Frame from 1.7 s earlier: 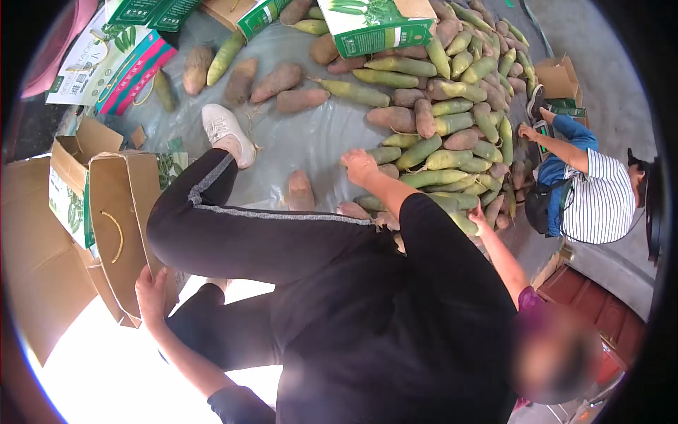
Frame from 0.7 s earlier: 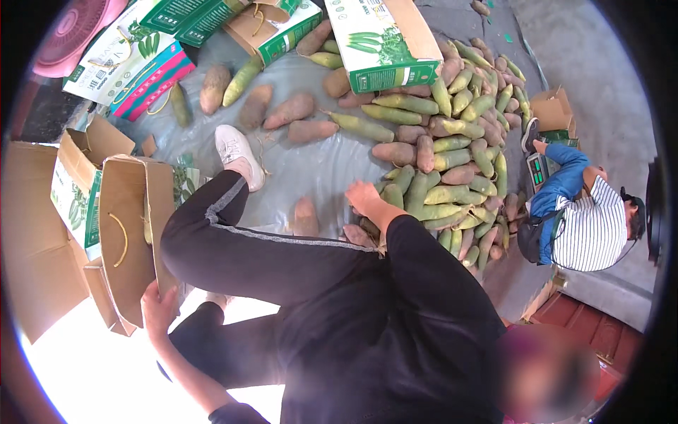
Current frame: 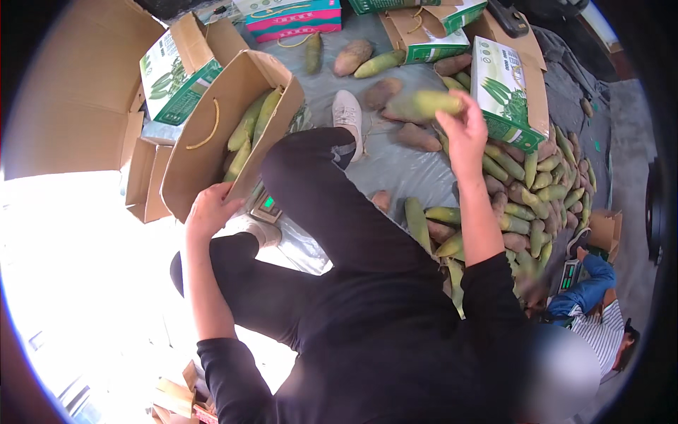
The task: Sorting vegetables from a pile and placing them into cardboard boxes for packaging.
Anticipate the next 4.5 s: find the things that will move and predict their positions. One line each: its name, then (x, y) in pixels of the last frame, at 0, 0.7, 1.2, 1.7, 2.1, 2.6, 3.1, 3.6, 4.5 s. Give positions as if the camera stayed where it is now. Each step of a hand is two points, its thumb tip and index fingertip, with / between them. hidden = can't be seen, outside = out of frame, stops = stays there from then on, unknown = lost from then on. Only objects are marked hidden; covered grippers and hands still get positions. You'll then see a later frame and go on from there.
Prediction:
green radish: (424, 105) (231, 130) stops
left hand: (240, 203)/(237, 189) (238, 200)/(235, 191) (235, 195)/(227, 178) (233, 196)/(223, 178) (233, 196)/(225, 179) (232, 194)/(226, 177) (164, 190)/(152, 190) (193, 211)/(192, 221) (188, 206)/(192, 214)
right hand: (441, 114)/(452, 93) (398, 143)/(399, 133) (427, 206)/(428, 202) (412, 200)/(415, 199) (411, 121)/(410, 113) (277, 54)/(283, 42) (280, 72)/(287, 66) (288, 71)/(289, 69) (288, 76)/(298, 70)

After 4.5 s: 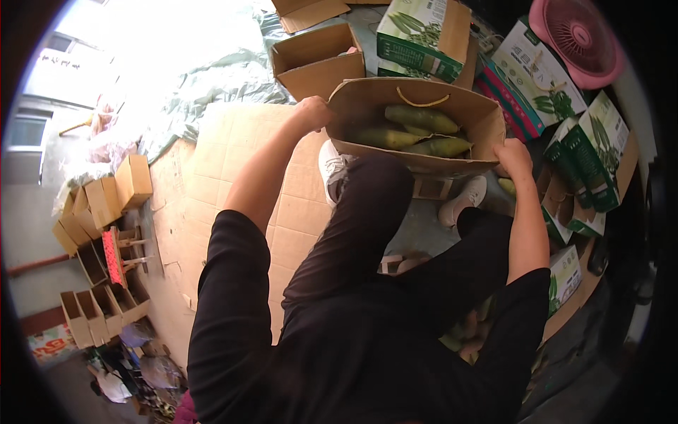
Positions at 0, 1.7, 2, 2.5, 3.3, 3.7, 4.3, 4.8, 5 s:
green and white cardboard box with rope handles: (415, 125) (265, 227) (284, 232) hidden hidden hidden hidden hidden hidden
green and white cardboard box with rope handles: (567, 281) (567, 281) (567, 281) (567, 281) (567, 281) (567, 281) (567, 281) (550, 293) (549, 298)
left hand: (332, 114)/(325, 122) (286, 178)/(281, 168) (294, 214)/(294, 218) (312, 225)/(313, 235) (284, 215)/(285, 216) (286, 211)/(286, 207) (347, 150)/(351, 136) (352, 152)/(358, 139) (352, 150)/(356, 139)
right hand: (497, 147)/(500, 149) (453, 145)/(452, 143) (489, 166)/(488, 166) (472, 176)/(470, 170) (465, 173)/(464, 168) (469, 162)/(470, 157) (569, 261)/(575, 261) (541, 328)/(543, 337) (541, 325)/(541, 332)

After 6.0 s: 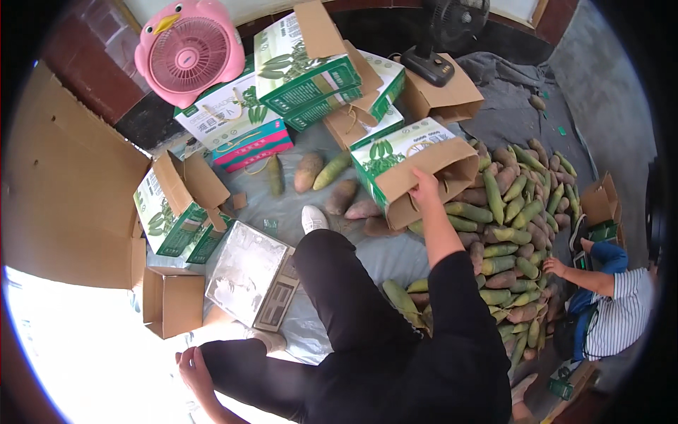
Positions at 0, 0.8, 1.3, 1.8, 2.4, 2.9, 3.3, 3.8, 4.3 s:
green and white cardboard box with rope handles: (414, 170) (354, 114) (190, 250) (218, 278) (220, 277) (218, 273) stops
green radish: (402, 301) (402, 301) (402, 301) (402, 301) (402, 301) (402, 301) (396, 298) (385, 286) (282, 193)
left hand: (198, 351)/(195, 349) (217, 324)/(214, 316) (245, 343)/(241, 331) (236, 330)/(223, 307) (239, 314)/(232, 296) (233, 302)/(230, 298) (236, 305)/(235, 301) (238, 306)/(236, 301) (238, 307)/(233, 291)
right hand: (414, 168)/(416, 165) (385, 186)/(380, 172) (237, 265)/(228, 259) (250, 258)/(238, 250) (381, 251)/(380, 247) (402, 297)/(406, 286) (397, 304)/(403, 288) (383, 292)/(387, 269) (291, 215)/(287, 172)

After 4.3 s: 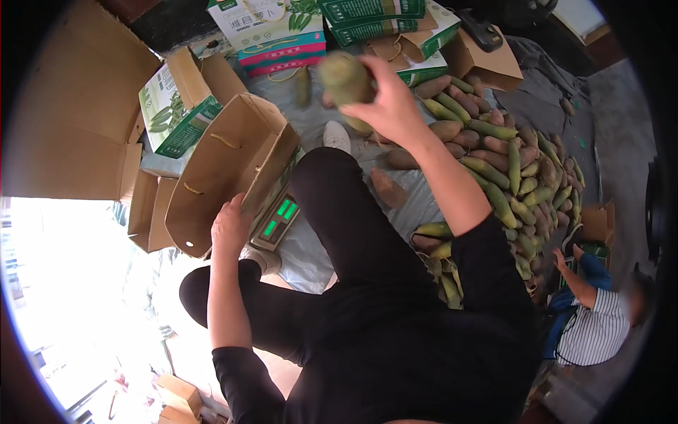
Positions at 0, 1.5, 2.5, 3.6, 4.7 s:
green radish: (345, 81) (236, 202) stops
yellow-green radish: hidden hidden (458, 244) (400, 127) (251, 175)
left hand: (245, 215)/(242, 196) (238, 228)/(234, 213) (238, 223)/(239, 214) stops
right hand: (346, 109)/(355, 62) (384, 136)/(383, 126) (434, 254)/(434, 249) (406, 140)/(412, 112) (345, 140)/(341, 125)

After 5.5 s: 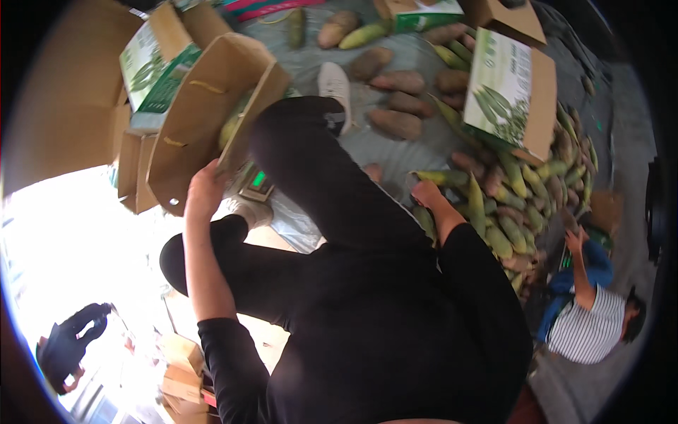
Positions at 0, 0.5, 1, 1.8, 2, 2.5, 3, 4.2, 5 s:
green radish: (442, 178) (446, 178) (437, 163) (147, 72) (162, 125) (230, 139) stops
green radish: hidden hidden hidden hidden hidden hidden (463, 187) (445, 202) (187, 67)
left hand: (224, 174)/(225, 160) (224, 176)/(223, 160) (227, 173)/(227, 163) (229, 173)/(231, 159) (230, 174)/(228, 158) (223, 176)/(224, 161) (221, 175)/(222, 165) (224, 177)/(221, 174) (223, 179)/(222, 171)
right hand: (413, 194)/(420, 198) (412, 186)/(415, 189) (437, 151)/(433, 152) outside/(144, 9) (131, 71)/(130, 88) (376, 65)/(367, 62) (450, 200)/(451, 200) (449, 174)/(444, 179) outside/(167, 7)

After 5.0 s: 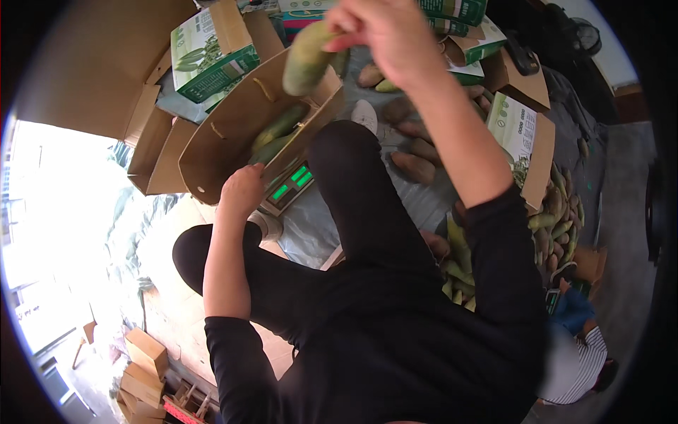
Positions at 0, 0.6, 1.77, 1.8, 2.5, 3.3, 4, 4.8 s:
green and white cardboard box with rope handles: (260, 129) (264, 126) (273, 123) (273, 123) (273, 123) (273, 123) (259, 129) (254, 127)
green radish: (308, 58) (315, 118) (315, 118) (315, 118) (315, 118) (315, 118) (315, 118) hidden
pale green radish: hidden hidden (446, 233) (447, 235) (457, 240) (456, 225) (325, 63) (257, 136)
left hand: (259, 180)/(259, 173) (255, 180)/(254, 172) (457, 381)/(482, 382) (462, 373)/(484, 375) (506, 327)/(511, 331) (368, 422)/(403, 418) (283, 200)/(269, 166) unknown
right hand: outside/(324, 2) (370, 106)/(365, 98) (456, 232)/(457, 230) (456, 233)/(458, 231) (435, 223)/(441, 217) (457, 200)/(454, 205) (400, 33)/(378, 42) (440, 162)/(435, 162)

